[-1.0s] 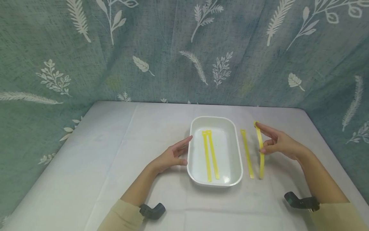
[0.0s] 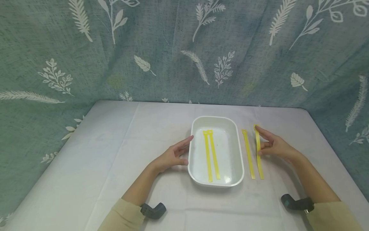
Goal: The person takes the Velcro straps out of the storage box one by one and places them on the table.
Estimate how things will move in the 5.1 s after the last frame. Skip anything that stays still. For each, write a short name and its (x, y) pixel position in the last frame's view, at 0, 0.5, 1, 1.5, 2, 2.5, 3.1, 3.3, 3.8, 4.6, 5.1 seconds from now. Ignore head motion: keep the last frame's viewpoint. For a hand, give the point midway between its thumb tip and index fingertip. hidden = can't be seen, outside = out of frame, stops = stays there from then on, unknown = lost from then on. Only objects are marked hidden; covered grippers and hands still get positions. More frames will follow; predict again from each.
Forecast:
yellow Velcro strap: (208, 156) (208, 156) (208, 156) (208, 156) (208, 156) (208, 156) (208, 156) (208, 156) (208, 156) (202, 156) (200, 156)
right hand: (249, 140) (247, 142) (247, 147) (246, 144) (243, 134) (233, 123) (214, 117) (209, 120) (198, 131) (194, 137) (191, 136)

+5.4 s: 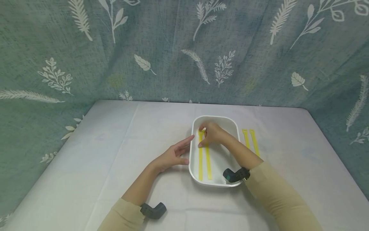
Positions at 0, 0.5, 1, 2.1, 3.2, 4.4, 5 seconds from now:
yellow Velcro strap: (201, 155) (200, 153) (198, 145) (200, 127) (222, 118) (260, 140) (268, 152)
right hand: (192, 138) (192, 138) (190, 129) (192, 115) (216, 104) (248, 125) (256, 139)

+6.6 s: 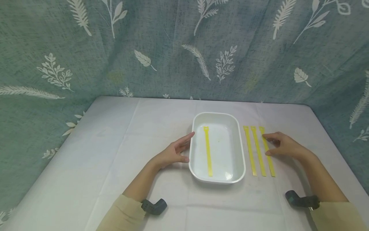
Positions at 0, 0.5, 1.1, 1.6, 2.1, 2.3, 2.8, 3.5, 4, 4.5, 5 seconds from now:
right hand: (256, 144) (256, 138) (251, 134) (245, 126) (230, 118) (223, 118) (207, 122) (200, 130) (199, 135) (199, 136) (198, 133)

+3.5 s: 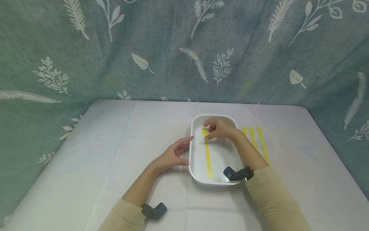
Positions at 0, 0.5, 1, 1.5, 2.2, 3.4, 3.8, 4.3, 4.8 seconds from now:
yellow Velcro strap: (208, 153) (207, 153) (207, 153) (207, 148) (210, 144) (228, 134) (244, 132) (264, 136) (279, 146)
right hand: (198, 132) (197, 137) (197, 138) (196, 135) (196, 127) (217, 115) (233, 114) (252, 119) (267, 128)

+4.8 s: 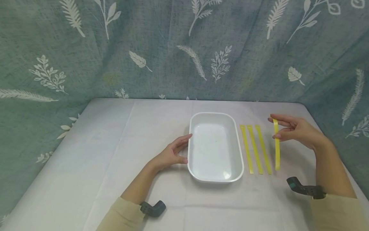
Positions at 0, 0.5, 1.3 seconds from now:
yellow Velcro strap: (277, 143) (280, 150) (274, 150)
right hand: (265, 125) (266, 134) (262, 137)

